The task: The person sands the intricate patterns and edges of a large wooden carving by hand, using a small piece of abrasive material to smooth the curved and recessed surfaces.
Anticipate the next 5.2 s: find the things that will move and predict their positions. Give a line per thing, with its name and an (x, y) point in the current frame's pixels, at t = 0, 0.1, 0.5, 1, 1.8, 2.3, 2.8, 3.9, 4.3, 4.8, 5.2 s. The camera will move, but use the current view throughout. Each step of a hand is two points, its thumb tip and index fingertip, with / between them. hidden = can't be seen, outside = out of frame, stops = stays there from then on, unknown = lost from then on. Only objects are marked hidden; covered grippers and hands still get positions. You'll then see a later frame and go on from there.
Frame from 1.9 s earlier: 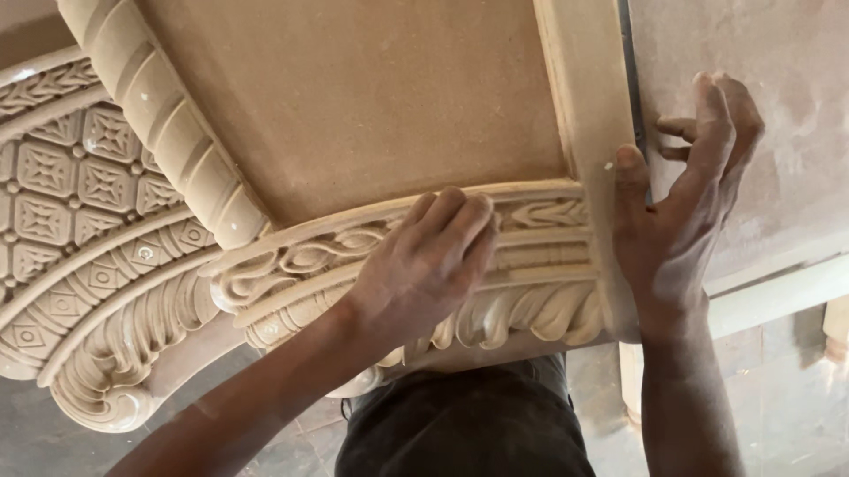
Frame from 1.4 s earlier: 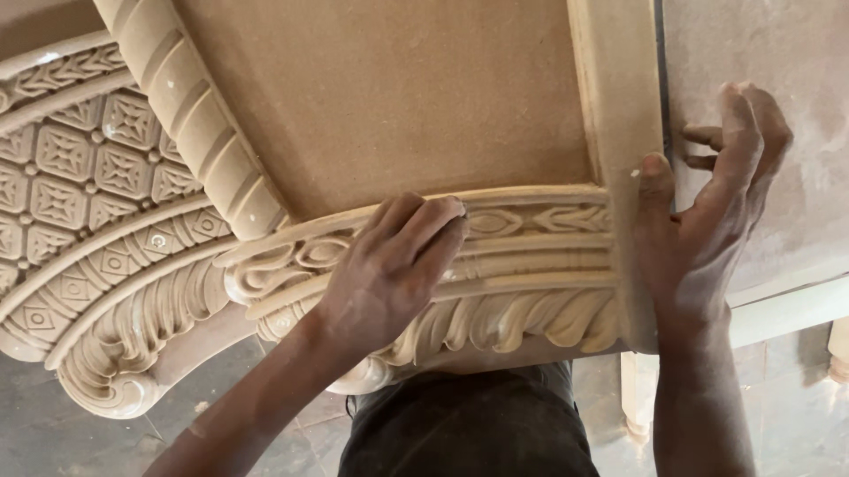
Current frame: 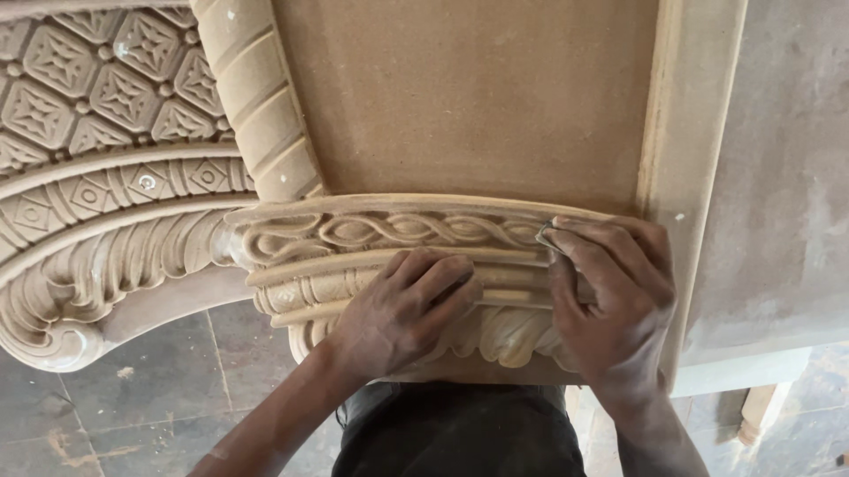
small folded grey sandpaper piece: (547, 237) (558, 243) (549, 245) (556, 247) (516, 242) (524, 241) (533, 253) (488, 257) (488, 258) (461, 257) (460, 241)
left hand: (450, 333)/(475, 283) (451, 329)/(476, 281) (461, 329)/(475, 286) (456, 325)/(475, 280) (461, 321)/(473, 279) (457, 316)/(471, 279) (453, 320)/(468, 280) (433, 290)/(437, 267) (400, 265)/(402, 245) (384, 263)/(395, 254) (378, 270)/(388, 255)
right hand: (560, 244)/(561, 237) (566, 248)/(567, 239) (552, 249)/(547, 243) (558, 245)/(556, 247) (533, 240)/(522, 238) (532, 272)/(535, 262) (529, 267)/(526, 261) (492, 252)/(484, 253) (477, 258)/(486, 262) (488, 255)/(482, 262) (485, 252)/(468, 254)

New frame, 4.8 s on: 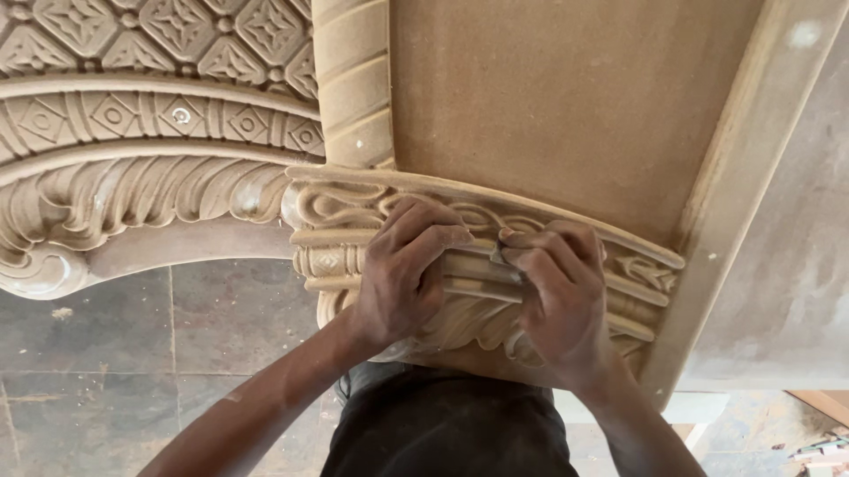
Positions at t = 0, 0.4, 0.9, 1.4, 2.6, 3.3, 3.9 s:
small folded grey sandpaper piece: (501, 254) (510, 238) (558, 268) (586, 264) (497, 238) (458, 199) (487, 229)
left hand: (440, 244)/(460, 236) (433, 250)/(457, 235) (428, 249)/(452, 237) (429, 247)/(452, 235) (392, 265)/(406, 222) (351, 258)/(357, 220) (335, 265)/(345, 222)
right hand: (527, 257)/(522, 263) (530, 253)/(519, 251) (559, 265)/(555, 267) (563, 264)/(574, 254) (519, 246)/(524, 226) (462, 224)/(464, 211) (484, 230)/(488, 221)

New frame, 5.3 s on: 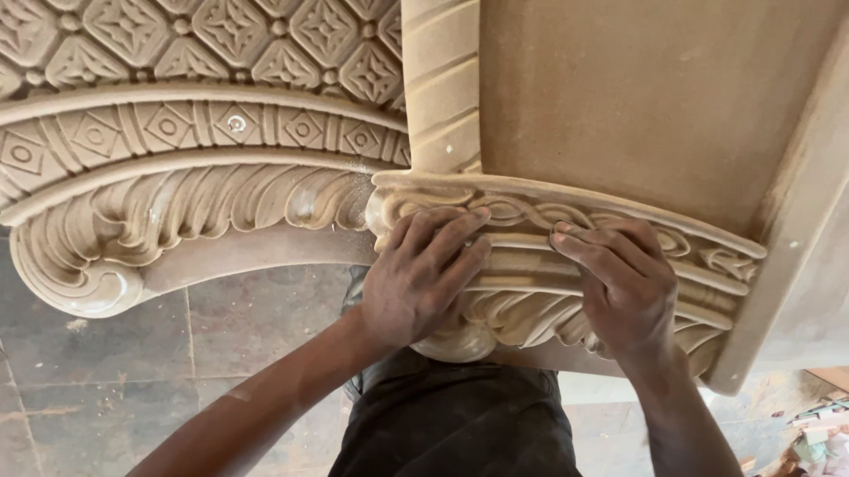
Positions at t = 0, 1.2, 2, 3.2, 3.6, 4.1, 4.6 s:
small folded grey sandpaper piece: (557, 236) (521, 242) (582, 230) (534, 218) (495, 211) (511, 234) (476, 219)
left hand: (474, 279)/(483, 238) (471, 282)/(480, 239) (466, 280)/(474, 240) (454, 260)/(465, 236) stops
right hand: (562, 241)/(554, 236) (544, 253)/(534, 250) (590, 245)/(577, 243) (547, 223)/(534, 220) (514, 219)/(507, 213) (517, 245)/(512, 234) (509, 224)/(496, 227)

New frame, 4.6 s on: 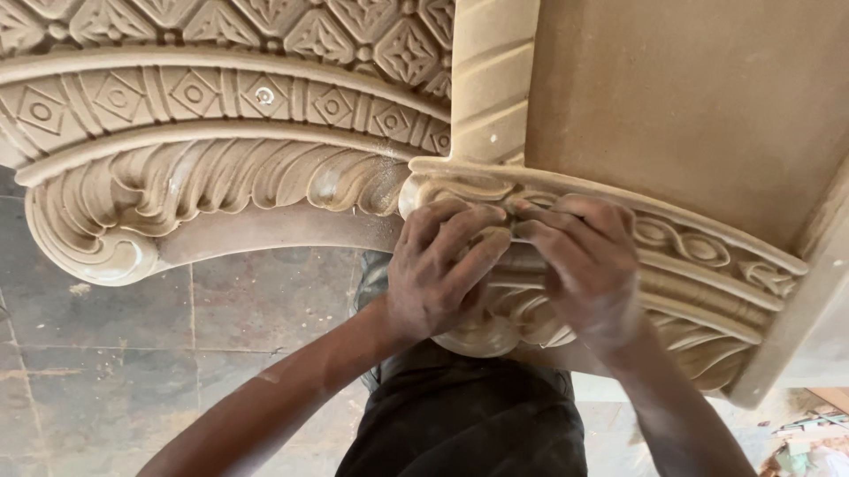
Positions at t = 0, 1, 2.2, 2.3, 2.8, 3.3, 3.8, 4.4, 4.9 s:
small folded grey sandpaper piece: (515, 220) (580, 230) (525, 200) (578, 209) (543, 217) (525, 194) (529, 194) (534, 221) (436, 203)
left hand: (490, 261)/(502, 233) (482, 253)/(498, 234) (489, 252)/(504, 231) (485, 252)/(502, 231) (483, 249)/(499, 229) (474, 256)/(494, 235) (466, 251)/(481, 239) (504, 266)/(504, 189) (446, 224)/(462, 190)
right hand: (548, 227)/(536, 229) (585, 230)/(575, 231) (564, 200)/(547, 200) (591, 207)/(573, 203) (560, 220)/(545, 213) (551, 189)/(527, 188) (538, 221)/(521, 206) (556, 224)/(545, 209) (671, 123)/(700, 106)

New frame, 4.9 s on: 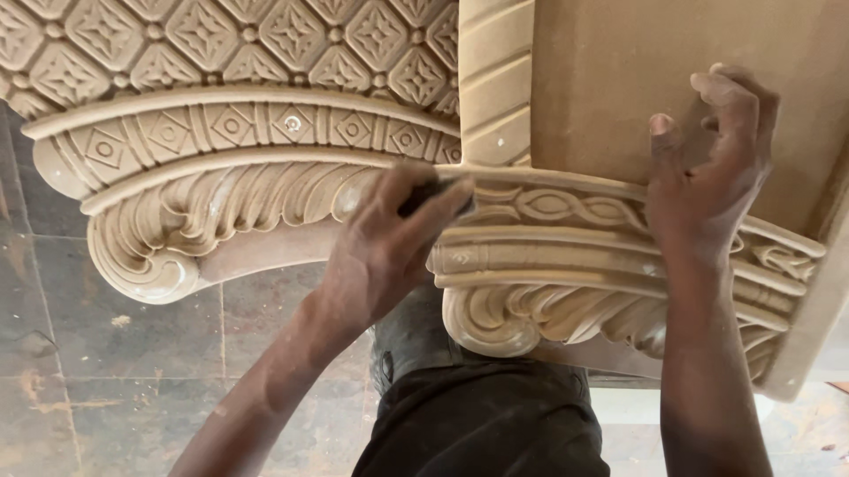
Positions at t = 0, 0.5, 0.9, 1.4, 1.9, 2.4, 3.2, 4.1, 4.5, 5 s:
small folded grey sandpaper piece: (444, 199) (501, 212) (517, 216) (515, 217) (512, 206) (478, 206) (514, 201) (455, 205) (469, 210) (477, 207)
left hand: (455, 219)/(468, 184) (481, 259)/(495, 215) (495, 252)/(517, 215) (499, 263)/(513, 226) (480, 234)/(511, 217) (472, 239)/(492, 213) (474, 207)/(498, 218) (431, 220)/(447, 224) (478, 247)/(475, 227) (455, 226)/(476, 207)
right hand: (666, 112)/(693, 94) (627, 133)/(662, 93) (627, 133)/(664, 93) (631, 137)/(657, 103) (631, 138)/(660, 103) (626, 129)/(655, 97) (630, 126)/(655, 97) (634, 128)/(662, 88) (626, 129)/(655, 91) (631, 132)/(650, 96)

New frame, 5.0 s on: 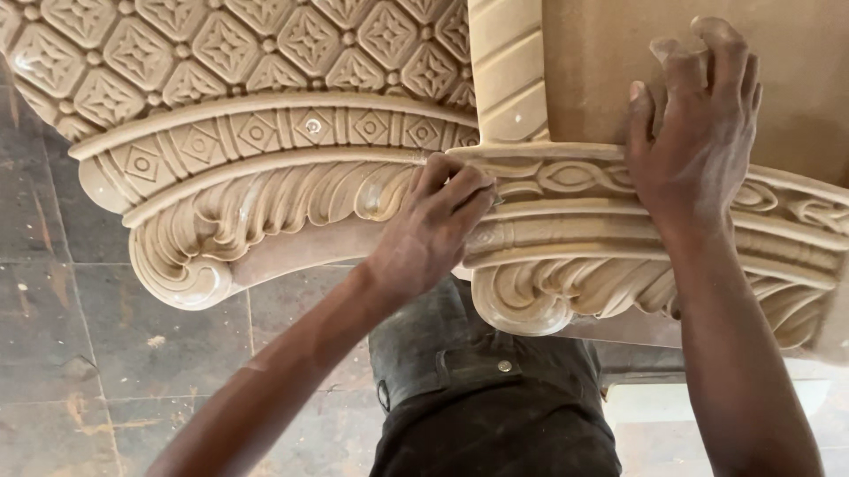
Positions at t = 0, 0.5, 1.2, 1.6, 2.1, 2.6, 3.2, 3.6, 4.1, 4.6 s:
small folded grey sandpaper piece: (494, 193) (470, 180) (494, 181) (453, 204) (451, 196) (460, 206) (469, 203) (452, 200) (509, 186) (518, 190)
left hand: (473, 214)/(493, 193) (468, 188)/(473, 185) (492, 188)/(500, 185) (455, 222)/(460, 210) (453, 203)/(454, 194) (462, 223)/(469, 226) (459, 209)/(480, 215) (444, 217)/(467, 207) (491, 221)/(504, 212) (508, 242)/(510, 214)
right hand: (648, 106)/(665, 66) (651, 106)/(661, 77) (643, 101)/(655, 67) (626, 105)/(641, 75) (621, 108)/(639, 77) (623, 109)/(634, 78) (619, 114)/(632, 81) (615, 118)/(627, 84) (617, 107)/(631, 77) (623, 111)/(637, 73)

